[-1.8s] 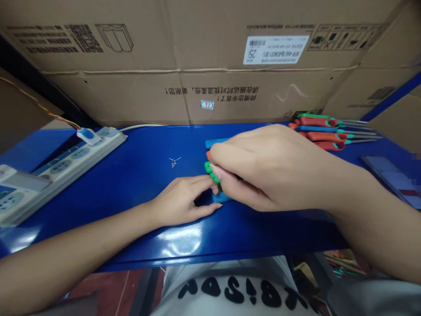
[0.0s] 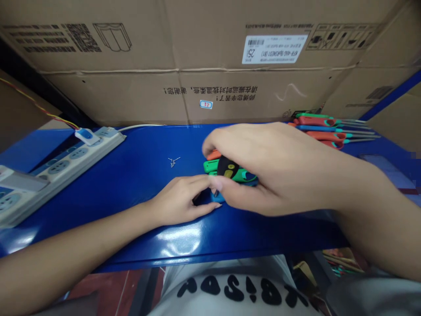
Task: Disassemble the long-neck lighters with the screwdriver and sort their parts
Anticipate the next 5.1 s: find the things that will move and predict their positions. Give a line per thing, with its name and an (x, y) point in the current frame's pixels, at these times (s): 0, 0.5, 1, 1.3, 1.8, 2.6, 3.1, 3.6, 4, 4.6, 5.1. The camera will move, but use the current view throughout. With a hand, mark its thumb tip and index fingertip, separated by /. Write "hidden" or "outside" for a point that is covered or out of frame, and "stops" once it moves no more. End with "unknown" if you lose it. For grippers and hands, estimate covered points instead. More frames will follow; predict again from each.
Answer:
black and yellow screwdriver: (227, 169) (221, 165) (257, 141) (255, 182) (263, 184) (343, 121) (344, 124) (340, 113) (234, 109) (215, 140) (210, 146)
blue long-neck lighter: (222, 198) (222, 198) (246, 190) (245, 191) (243, 185) (333, 116) (330, 126) (324, 126) stops
green long-neck lighter: (242, 176) (242, 176) (242, 176) (242, 176) (242, 176) (242, 176) (242, 176) (242, 176) (242, 176) (236, 174) (207, 184)
left hand: (218, 205)/(216, 196) (218, 205)/(216, 196) (219, 198)/(217, 197) (218, 192)/(213, 195) (211, 176)/(199, 187) (169, 151)/(167, 154) (171, 152)/(170, 153) (171, 151)/(170, 154) (190, 158)/(191, 159) (215, 185)/(218, 173) (212, 190)/(218, 179)
right hand: (218, 174)/(216, 166) (214, 175)/(208, 158) (250, 152)/(256, 153) (253, 201)/(259, 190) (267, 191)/(274, 191) (333, 130)/(337, 126) (335, 131)/(335, 130) (331, 118)/(333, 117) (216, 120)/(222, 117) (203, 128)/(208, 131) (188, 154)/(197, 152)

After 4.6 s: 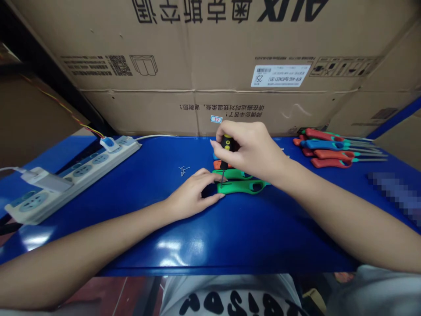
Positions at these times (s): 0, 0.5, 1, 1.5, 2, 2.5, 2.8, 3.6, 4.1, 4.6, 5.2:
black and yellow screwdriver: (226, 154) (222, 159) (217, 165) (226, 167) (222, 169) (218, 172) (222, 167) (214, 170) (218, 165) (221, 170) (218, 172)
green long-neck lighter: (245, 187) (219, 194) (223, 195) (234, 194) (238, 197) (239, 197) (240, 198) (238, 197) (237, 197) (237, 198) (224, 200)
left hand: (223, 196)/(226, 183) (220, 200)/(226, 190) (219, 202)/(225, 194) (220, 200)/(224, 190) (220, 203)/(221, 194) (221, 205)/(221, 195) (222, 206)/(222, 195) (223, 207)/(224, 191) (222, 207)/(222, 195) stops
right hand: (216, 143)/(221, 146) (203, 166)/(210, 164) (206, 167)/(211, 159) (215, 169)/(221, 165) (210, 172)/(212, 162) (206, 181)/(210, 175) (213, 171)/(216, 167) (205, 176)/(206, 170) (211, 170)/(205, 161) (208, 170)/(207, 164) (212, 175)/(205, 166)

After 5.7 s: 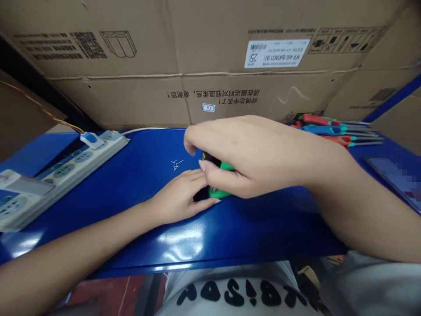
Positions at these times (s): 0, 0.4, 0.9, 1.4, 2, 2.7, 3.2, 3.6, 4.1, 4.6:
black and yellow screwdriver: (210, 162) (210, 160) (208, 158) (222, 146) (219, 136) (220, 133) (219, 134) (211, 137) (216, 141) (216, 137)
green long-neck lighter: (223, 192) (237, 190) (219, 193) (239, 188) (240, 188) (240, 187) (238, 187) stops
left hand: (219, 202)/(222, 184) (219, 201)/(220, 187) (219, 201)/(220, 188) (219, 201)/(216, 192) (213, 192)/(211, 194) (217, 191)/(210, 193) (221, 193)/(210, 195) (220, 190)/(207, 198) (178, 152)/(170, 162) (183, 149)/(171, 160)
right hand: (199, 164)/(195, 155) (197, 166)/(197, 155) (201, 166)/(197, 156) (209, 152)/(208, 150) (215, 130)/(212, 130) (216, 126)/(213, 127) (213, 128)/(212, 126) (205, 134)/(200, 126) (208, 132)/(212, 130) (203, 138)/(209, 128)

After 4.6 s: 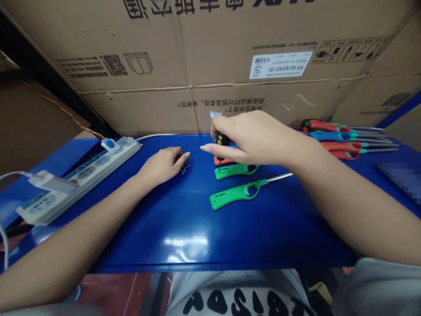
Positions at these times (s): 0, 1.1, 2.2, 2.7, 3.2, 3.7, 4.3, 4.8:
black and yellow screwdriver: (222, 144) (224, 141) (219, 147) (217, 153) (217, 154) (215, 153) (217, 151) (215, 154)
green long-neck lighter: (242, 192) (242, 192) (242, 192) (242, 192) (244, 199) stops
green long-neck lighter: (243, 169) (243, 169) (236, 172) (240, 180) (241, 183) stops
left hand: (191, 154)/(180, 164) (199, 160)/(200, 161) (221, 179)/(223, 170) (216, 189)/(219, 177) (222, 213)/(225, 180) (223, 211)/(221, 186) (221, 195)/(223, 181) (216, 192)/(217, 181)
right hand: (210, 144)/(216, 135) (215, 140)/(217, 134) (211, 148)/(206, 142) (208, 151)/(210, 147) (208, 153)/(209, 149) (209, 156)/(206, 148) (207, 153)/(209, 146) (205, 157)/(207, 148)

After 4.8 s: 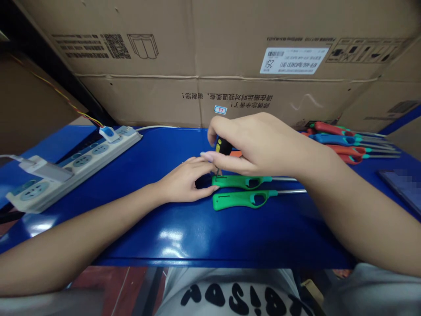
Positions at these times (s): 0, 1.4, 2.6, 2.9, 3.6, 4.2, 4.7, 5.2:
black and yellow screwdriver: (222, 149) (226, 152) (225, 149) (220, 153) (225, 148) (240, 129) (268, 122) (258, 127)
green long-neck lighter: (245, 182) (245, 181) (245, 182) (235, 183) (246, 181) stops
left hand: (217, 188)/(219, 178) (220, 189)/(218, 179) (219, 189)/(217, 180) (219, 189)/(218, 176) (218, 188)/(215, 180) (219, 190)/(216, 182) (218, 185)/(216, 184) (221, 186)/(210, 187)
right hand: (212, 152)/(214, 142) (212, 152)/(211, 147) (214, 150)/(211, 147) (212, 157)/(206, 152) (214, 150)/(210, 143) (235, 123)/(231, 125) (263, 117)/(265, 122) unknown

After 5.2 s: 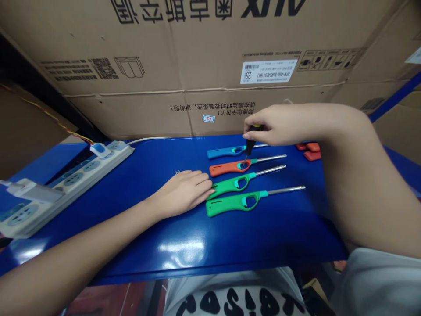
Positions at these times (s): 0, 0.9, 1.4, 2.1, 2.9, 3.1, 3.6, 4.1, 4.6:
black and yellow screwdriver: (242, 133) (223, 145) (211, 149) (203, 150) (214, 156) (210, 153) stops
orange long-neck lighter: (229, 165) (238, 172) (238, 172) (218, 180) (237, 177) (236, 178) (235, 179) stops
left hand: (214, 192)/(204, 194) (178, 165)/(170, 175) (204, 177)/(201, 171) (215, 184)/(218, 174) (212, 187)/(216, 175) stops

